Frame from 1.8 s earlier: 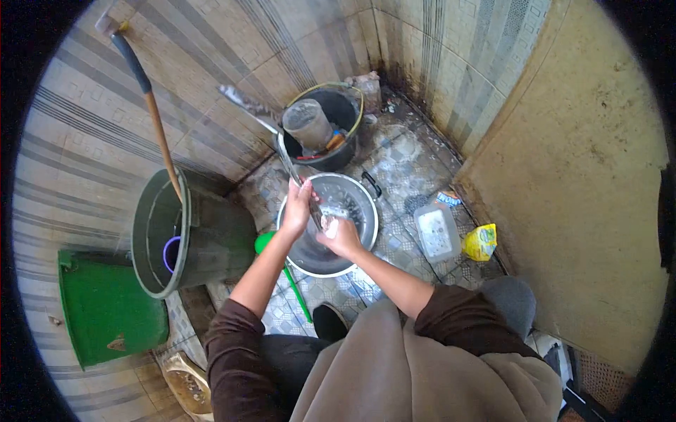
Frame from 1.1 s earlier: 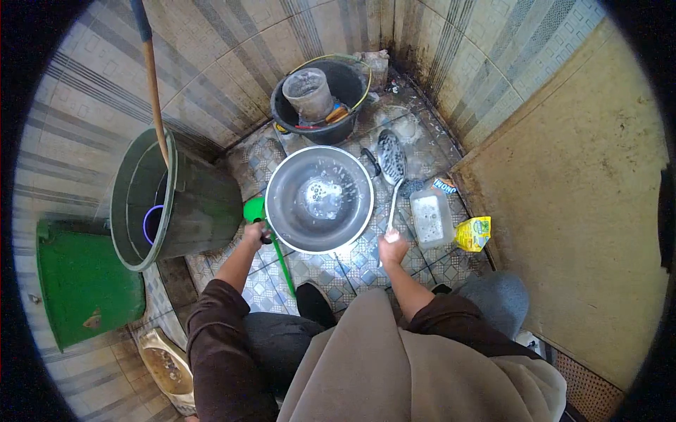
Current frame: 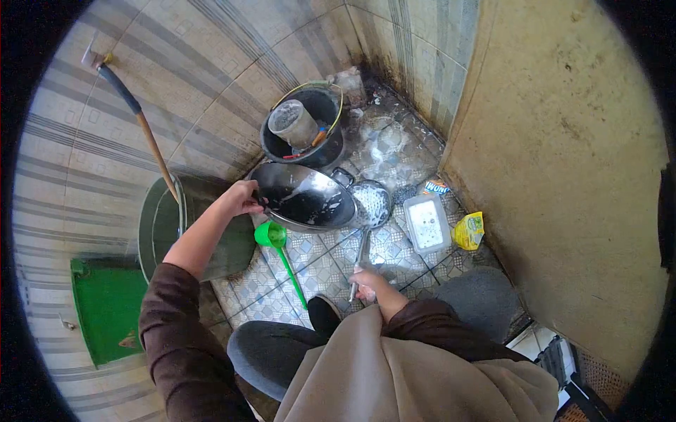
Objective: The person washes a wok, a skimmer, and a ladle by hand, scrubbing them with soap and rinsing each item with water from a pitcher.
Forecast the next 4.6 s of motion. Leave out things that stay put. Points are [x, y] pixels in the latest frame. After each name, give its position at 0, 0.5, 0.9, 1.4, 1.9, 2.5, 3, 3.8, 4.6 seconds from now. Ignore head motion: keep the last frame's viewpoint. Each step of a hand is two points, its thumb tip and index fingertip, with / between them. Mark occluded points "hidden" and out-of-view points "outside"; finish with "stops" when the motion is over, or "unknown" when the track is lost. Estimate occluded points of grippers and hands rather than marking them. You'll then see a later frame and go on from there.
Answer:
metal wok with black handles: [302, 197] [295, 201] [288, 218] [278, 219] [282, 214] stops
soapy orange sponge: [359, 273] [410, 217] [423, 212] [422, 213] [421, 209] [294, 234] [278, 204] [352, 213] [419, 209]
left hand: [258, 183]/[263, 193] [242, 176]/[246, 189] [242, 209]/[242, 219] [255, 226]/[248, 225] [264, 235]/[251, 208] [259, 231]/[249, 208] [261, 238]/[259, 218] [257, 225]/[244, 206] [255, 223]/[243, 202]
right hand: [347, 280]/[349, 275] [398, 211]/[415, 210] [414, 219]/[423, 207] [413, 215]/[426, 205] [415, 205]/[419, 213] [287, 243]/[284, 243] [270, 209]/[273, 201] [342, 214]/[350, 211] [412, 215]/[418, 208]

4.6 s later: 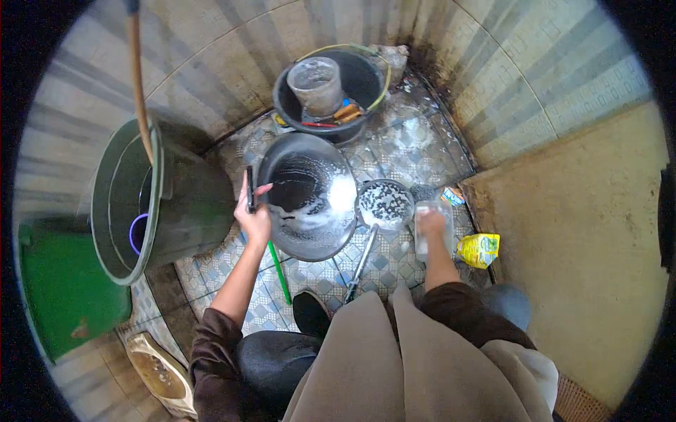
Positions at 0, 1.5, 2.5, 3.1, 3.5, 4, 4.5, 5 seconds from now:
metal wok with black handles: [305, 196] [289, 192] [290, 204] [283, 199] [284, 199] [280, 201] [283, 200] [266, 229]
soapy orange sponge: [428, 213] [326, 195] [306, 154] [264, 203] [261, 182] [325, 198] [243, 174] [253, 196]
left hand: [258, 204]/[247, 172] [262, 211]/[261, 212] [261, 217]/[260, 205] [250, 212]/[249, 214] [247, 215]/[245, 208] [238, 204]/[232, 192] [226, 206]/[232, 187] [240, 205]/[234, 178]
right hand: [420, 218]/[426, 212] [314, 194]/[329, 187] [294, 163]/[304, 151] [256, 220]/[255, 197] [253, 192]/[260, 171] [310, 211]/[314, 192] [232, 184]/[249, 166] [239, 206]/[251, 200]

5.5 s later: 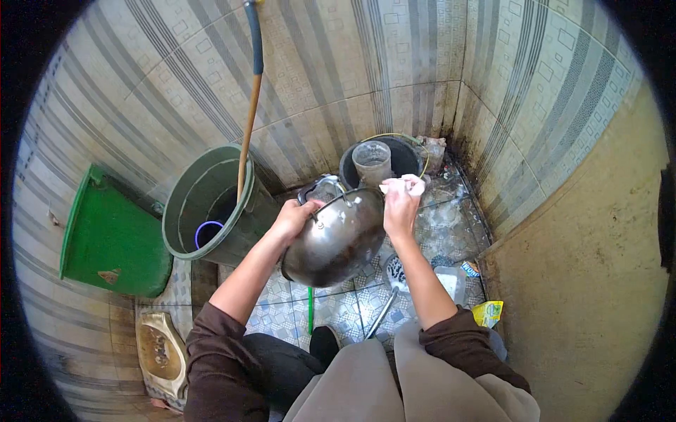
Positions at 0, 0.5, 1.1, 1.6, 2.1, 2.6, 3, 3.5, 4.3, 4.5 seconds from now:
metal wok with black handles: [334, 238] [351, 269] [328, 214] [345, 210] [356, 243] [357, 222] [350, 271] [343, 217] [356, 256] [351, 238]
soapy orange sponge: [408, 186] [361, 203] [359, 275] [425, 208] [412, 192] [399, 206] [387, 219] [389, 243] [435, 288] [443, 296]
left hand: [316, 202]/[323, 208] [337, 211]/[345, 208] [256, 208]/[276, 199] [257, 224]/[271, 225] [289, 251]/[298, 248] [266, 246]/[281, 239] [313, 266]/[320, 258] [266, 243]/[278, 234] [305, 248]/[311, 243] [311, 245]/[318, 245]
right hand: [385, 186]/[393, 180] [353, 201]/[362, 207] [339, 275]/[353, 275] [423, 196]/[413, 201] [393, 190]/[395, 195] [400, 217]/[391, 214] [382, 205]/[381, 214] [381, 234]/[381, 235] [455, 262]/[457, 270] [462, 264]/[465, 268]

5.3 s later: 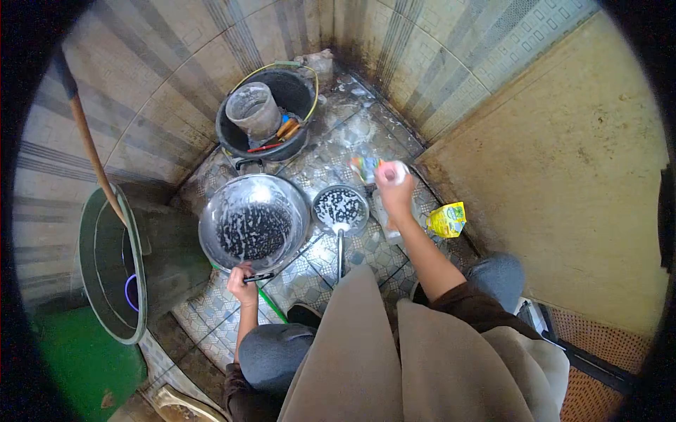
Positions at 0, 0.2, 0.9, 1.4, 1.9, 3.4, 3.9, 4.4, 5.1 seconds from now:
soapy orange sponge: [396, 220] [396, 220] [396, 220] [396, 220] [396, 220] [219, 319] [142, 340] hidden hidden
orange, white and blue sachet: [367, 169] [312, 124] [287, 127] stops
yellow dish soap pouch: [447, 219] [447, 219] [445, 204] [390, 202] [389, 199] [195, 344] [114, 341] [108, 333] [108, 333]
steel wool scourer: [378, 183] [378, 183] [378, 183] [378, 183] [374, 163] [217, 329] [136, 345] hidden hidden
clear rectangular plastic tub: [388, 218] [388, 218] [388, 218] [388, 218] [388, 218] [219, 322] [142, 335] stops
purple water dipper: [132, 292] [132, 292] [132, 292] [132, 292] [132, 292] [133, 292] [127, 289] [119, 292] [207, 190]
left hand: [245, 270]/[247, 275] [258, 275]/[261, 275] [280, 277]/[284, 275] [276, 282]/[279, 277] [267, 279]/[259, 265] [119, 302]/[112, 297] [110, 296]/[105, 295] [100, 304]/[95, 301] [174, 207]/[164, 204]
right hand: [379, 169]/[382, 170] [334, 127]/[339, 123] [445, 205]/[451, 213] [408, 174]/[411, 170] [376, 173]/[382, 169] [223, 296]/[228, 293] [157, 346]/[153, 333] [211, 304]/[203, 303] [209, 174]/[193, 190]

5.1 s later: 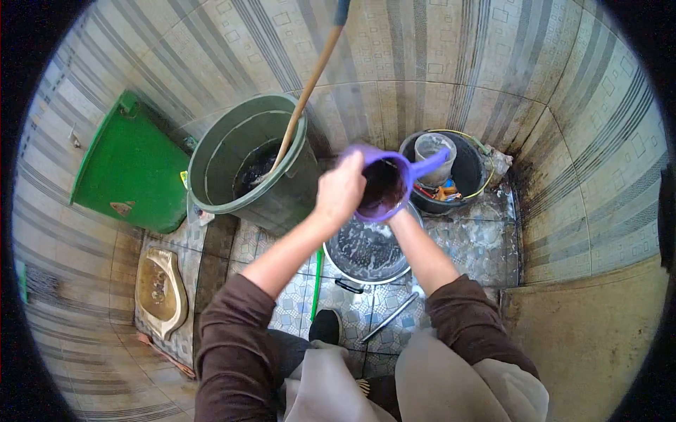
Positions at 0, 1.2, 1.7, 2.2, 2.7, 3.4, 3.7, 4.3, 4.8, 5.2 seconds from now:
metal wok with black handles: [370, 245] [370, 245] [370, 245] [364, 233] [376, 240] [376, 221] [376, 221] [376, 221] [376, 221] [388, 232]
purple water dipper: [381, 185] [298, 137] [248, 187] [235, 134] [415, 213] [405, 249] [400, 234] [408, 234] [400, 227] [432, 169]
left hand: [354, 172]/[351, 164] [278, 197]/[266, 191] [278, 242]/[276, 233] [351, 277]/[351, 283] [356, 279]/[361, 282] [373, 258]/[372, 240] [385, 241]/[383, 224] [394, 276]/[394, 263] [399, 255]/[393, 242] [384, 285]/[384, 274]
right hand: [379, 173]/[358, 171] [353, 175]/[359, 164] [261, 194]/[264, 189] [263, 129]/[272, 140] [432, 228]/[440, 231] [411, 275]/[420, 274] [410, 271]/[409, 268] [419, 265]/[421, 264] [417, 268]/[416, 261] [450, 226]/[453, 219]

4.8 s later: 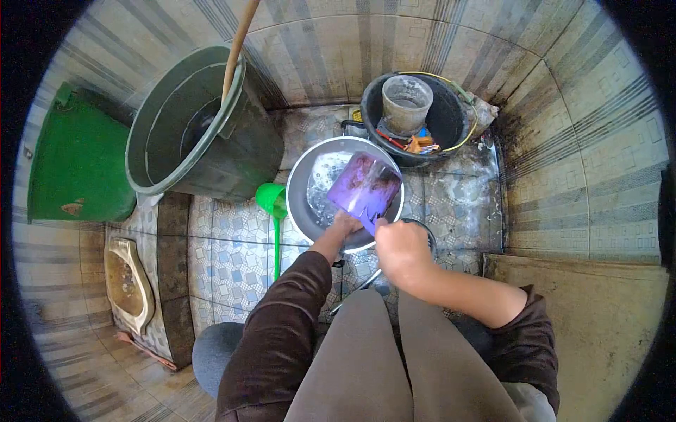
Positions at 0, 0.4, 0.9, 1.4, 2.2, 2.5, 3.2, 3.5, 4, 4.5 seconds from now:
metal wok with black handles: [325, 192] [350, 197] [359, 187] [343, 171] [265, 184] [263, 199] [310, 200] [314, 191] [299, 183] [310, 201]
purple water dipper: [365, 189] [409, 115] [436, 98] [358, 59] [180, 162] [151, 117] [349, 187] [346, 203] [330, 177] [320, 170]
left hand: [368, 215]/[361, 201] [353, 251]/[352, 238] [317, 180]/[312, 179] [313, 151]/[309, 148] [331, 229]/[337, 222] [317, 232]/[317, 230] [344, 229]/[339, 216] [334, 226]/[332, 206] [321, 196]/[312, 180] [312, 201]/[296, 183]
right hand: [388, 242]/[387, 232] [432, 193]/[437, 183] [451, 185]/[459, 172] [402, 156]/[413, 142] [188, 157]/[196, 152] [169, 99]/[174, 107] [360, 204]/[372, 192] [359, 219]/[372, 211] [344, 214]/[355, 210] [337, 208]/[344, 200]

